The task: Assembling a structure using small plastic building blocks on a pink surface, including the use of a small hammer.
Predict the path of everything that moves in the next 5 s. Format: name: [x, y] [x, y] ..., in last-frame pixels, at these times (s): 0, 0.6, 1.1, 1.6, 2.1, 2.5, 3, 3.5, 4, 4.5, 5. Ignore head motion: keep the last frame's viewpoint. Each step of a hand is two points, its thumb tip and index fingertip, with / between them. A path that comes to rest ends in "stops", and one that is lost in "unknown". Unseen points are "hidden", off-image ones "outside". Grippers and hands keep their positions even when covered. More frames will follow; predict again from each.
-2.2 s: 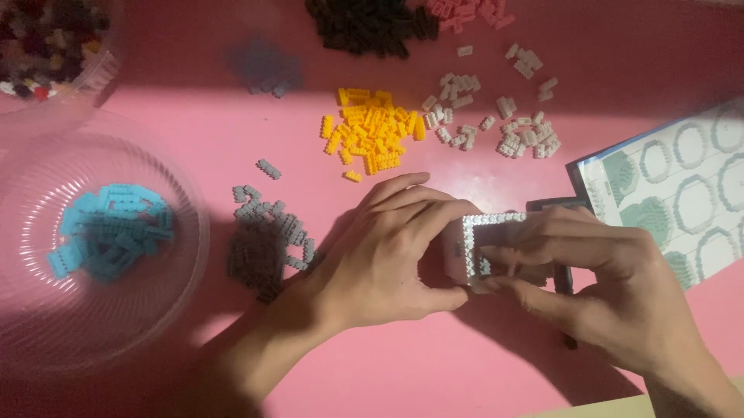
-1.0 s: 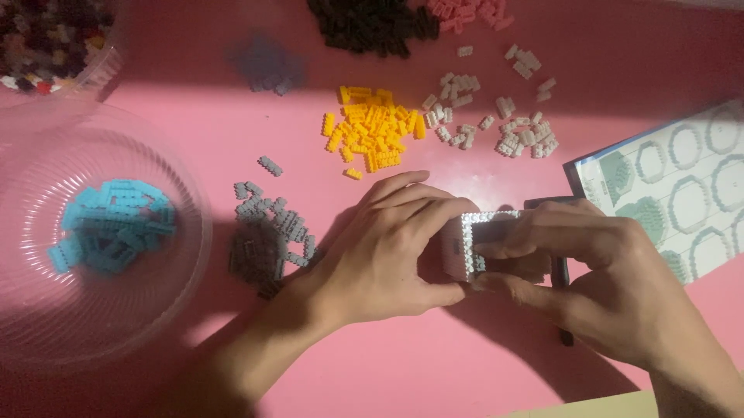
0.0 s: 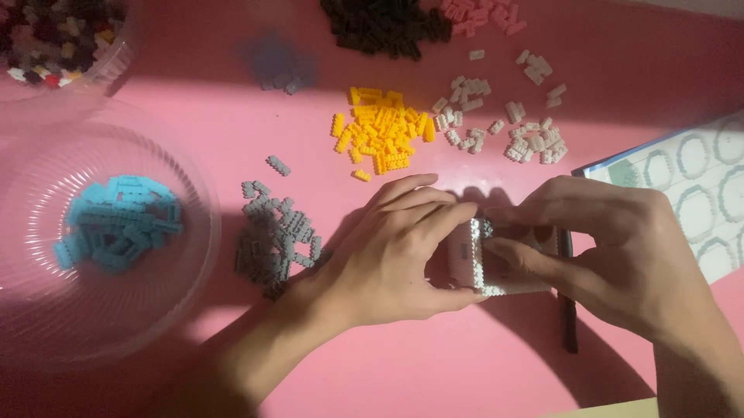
white block house with pink door: [500, 255] [499, 256] [497, 257] [497, 256] [495, 257] [499, 255] [506, 225] stops
grey block strip: [487, 230] [486, 232] [485, 233] [486, 232] [485, 232] [487, 230] [451, 371] [343, 341] [360, 358] [364, 354] [368, 350]
small grey block: hidden hidden hidden hidden hidden hidden hidden [276, 333] [323, 368] [331, 374] [339, 380]
left hand: [480, 295]/[474, 214] [477, 291]/[464, 224] [476, 294]/[463, 224] [481, 289]/[460, 233] [482, 290]/[465, 222] [484, 290]/[458, 235] [433, 246]/[463, 184] [265, 369]/[240, 359] [324, 362]/[304, 369] [338, 353]/[325, 383] [314, 383]/[328, 375]
right hand: [494, 252]/[506, 235] [479, 272]/[492, 228] [487, 253]/[490, 228] [492, 237]/[503, 224] [484, 250]/[502, 229] [495, 246]/[502, 218] [442, 376]/[442, 354] [348, 393]/[338, 323] [360, 372]/[360, 352] [355, 400]/[359, 351] [347, 396]/[355, 354]

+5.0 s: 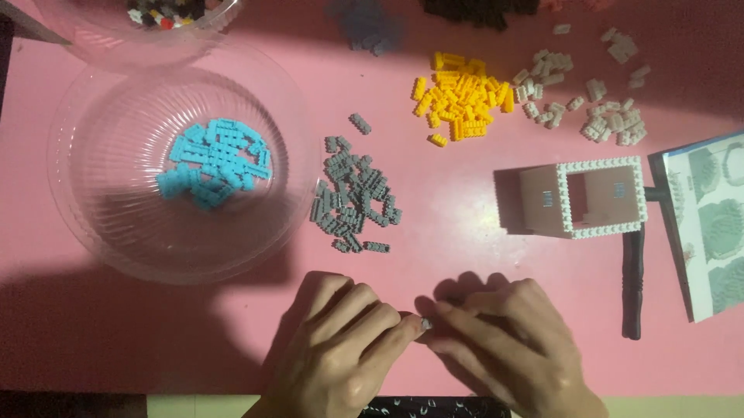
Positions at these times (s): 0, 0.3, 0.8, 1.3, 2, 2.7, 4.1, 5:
grey block strip: [442, 306] [444, 304] [448, 304] [442, 300] [434, 293] [418, 300] [404, 297] [405, 296]
small grey block: [424, 324] [428, 318] [429, 307] [429, 301] [426, 293] [417, 300] [403, 298] hidden
small grey block: [377, 246] [377, 246] [377, 246] [377, 246] [377, 246] [377, 246] [439, 286] [418, 299]
left hand: [405, 321]/[412, 319] [416, 315]/[409, 317] [411, 300]/[409, 306] [405, 298]/[410, 301] [390, 286]/[407, 288] [379, 296]/[393, 290] [392, 287]/[388, 298] [381, 276]/[386, 290]
right hand: [421, 346]/[435, 305] [447, 311]/[447, 291] [454, 310]/[451, 285] [448, 317]/[459, 279] [438, 294]/[436, 278] [422, 339]/[429, 328] [428, 294]/[435, 284] [424, 316]/[419, 291]

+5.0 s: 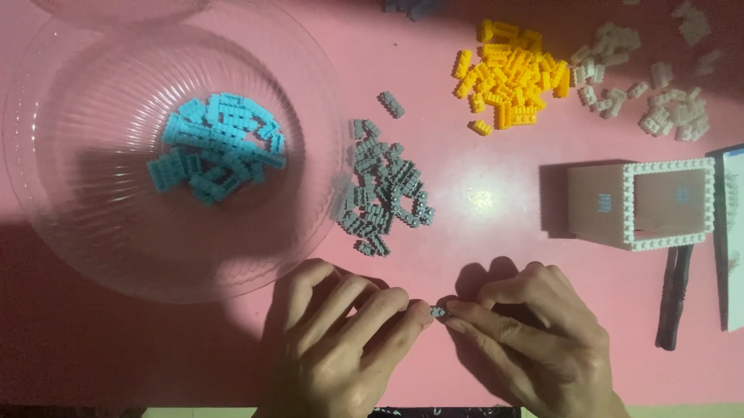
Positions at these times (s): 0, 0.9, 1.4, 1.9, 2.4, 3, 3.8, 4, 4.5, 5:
white block house with pink door: [642, 204] [642, 204] [660, 197] [656, 195] [662, 202] [663, 201] [661, 200] [658, 197] [661, 201] [664, 205]
grey block strip: [437, 311] [500, 316] [641, 195] [638, 193] [644, 217] [644, 214] [664, 206] [651, 197] [649, 205] [654, 217]
left hand: [415, 293]/[418, 307] [522, 357]/[494, 296] [603, 252]/[632, 128] [561, 244]/[640, 155] [594, 235]/[678, 163] [581, 238]/[677, 159] [586, 239]/[655, 156] [594, 243]/[643, 154] [597, 253]/[673, 129] [600, 254]/[679, 148]
right hand: [453, 329]/[449, 302] [522, 333]/[526, 321] [650, 226]/[663, 232] [640, 222]/[650, 230] [629, 247]/[662, 228] [636, 249]/[663, 238] [626, 249]/[653, 243] [635, 246]/[650, 252] [657, 248]/[665, 234] [656, 292]/[696, 240]

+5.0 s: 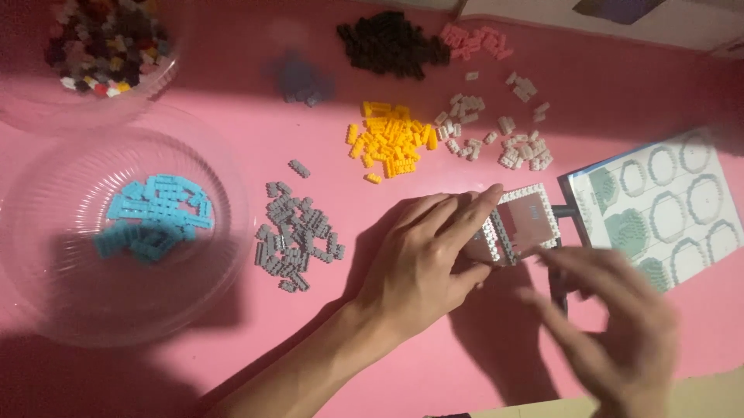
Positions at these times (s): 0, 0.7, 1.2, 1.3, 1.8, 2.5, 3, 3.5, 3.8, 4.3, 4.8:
white block house with pink door: [513, 225] [510, 226] [508, 227] [508, 226] [505, 227] [508, 228] [507, 231] [556, 270] [556, 295] [528, 273] [518, 246]
grey block strip: [503, 236] [499, 229] [502, 227] [502, 225] [492, 226] [495, 226] [497, 226] [509, 242] [522, 252] [502, 244] [515, 255]
left hand: [484, 270]/[497, 185] [483, 265]/[493, 193] [480, 261]/[476, 193] [480, 263]/[476, 191] [476, 261]/[474, 198] [485, 262]/[475, 204] [485, 265]/[474, 203] [531, 317]/[518, 242] [532, 317]/[517, 239] [524, 308]/[499, 229] [506, 298]/[505, 213]
right hand: [520, 294]/[536, 249] [515, 274]/[494, 179] [518, 268]/[516, 196] [514, 267]/[518, 199] [508, 267]/[487, 188] [520, 278]/[496, 194] [504, 254]/[495, 196] [575, 335]/[594, 210] [571, 313]/[597, 227] [545, 289]/[567, 230] [515, 294]/[528, 283]

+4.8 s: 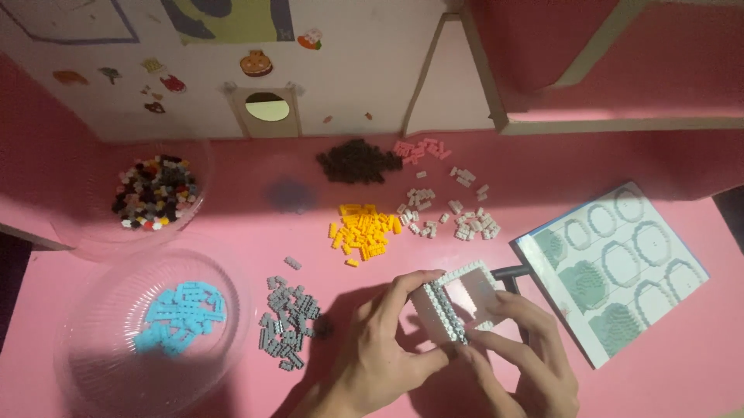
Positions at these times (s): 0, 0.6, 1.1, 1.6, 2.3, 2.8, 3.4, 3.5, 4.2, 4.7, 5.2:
white block house with pink door: [458, 304] [470, 317] [471, 325] [476, 329] [466, 273] stops
grey block strip: [450, 311] [436, 311] [433, 304] [446, 325] [449, 271] stops
small grey block: hidden hidden hidden hidden hidden hidden [368, 390] [368, 391] [374, 387] [368, 404] outside
left hand: [457, 350]/[439, 279] [452, 359]/[434, 288] [444, 355]/[448, 294] [453, 368]/[454, 295] [307, 411]/[304, 416] [263, 370]/[269, 360] [346, 386]/[334, 392] [355, 388]/[345, 390] [361, 373]/[358, 392] outside unknown
right hand: [464, 345]/[468, 334] [481, 380]/[533, 322] [479, 372]/[517, 299] [471, 371]/[518, 281] [413, 337]/[412, 303] [272, 355]/[281, 340] [370, 399]/[369, 373] [370, 399]/[368, 376] [373, 393]/[378, 376] outside outside

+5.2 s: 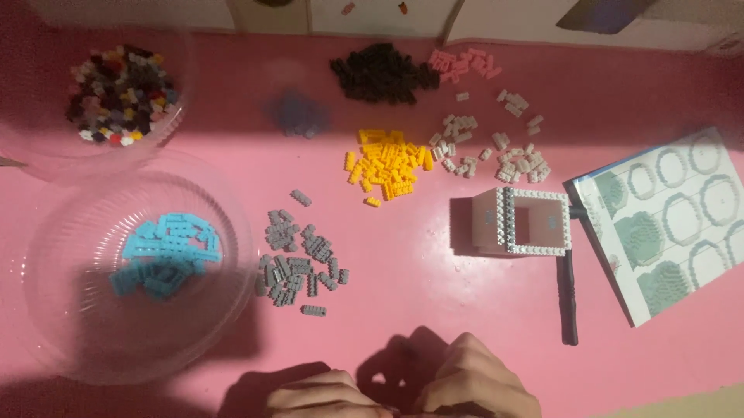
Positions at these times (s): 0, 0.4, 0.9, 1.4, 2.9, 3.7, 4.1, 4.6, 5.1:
small grey block: [398, 395] [393, 417] [394, 404] hidden [400, 355] [406, 353] [406, 351] [404, 352] hidden
small grey block: hidden hidden [388, 406] [377, 367] [381, 359] [383, 359] [379, 358] [378, 362] hidden
right hand: [424, 404]/[420, 414] [402, 413]/[388, 412] [396, 399]/[393, 392] [418, 356]/[424, 350] [399, 362]/[403, 346] [401, 357]/[412, 342] [404, 354]/[412, 341] [401, 357]/[408, 340] [577, 247]/[578, 245]

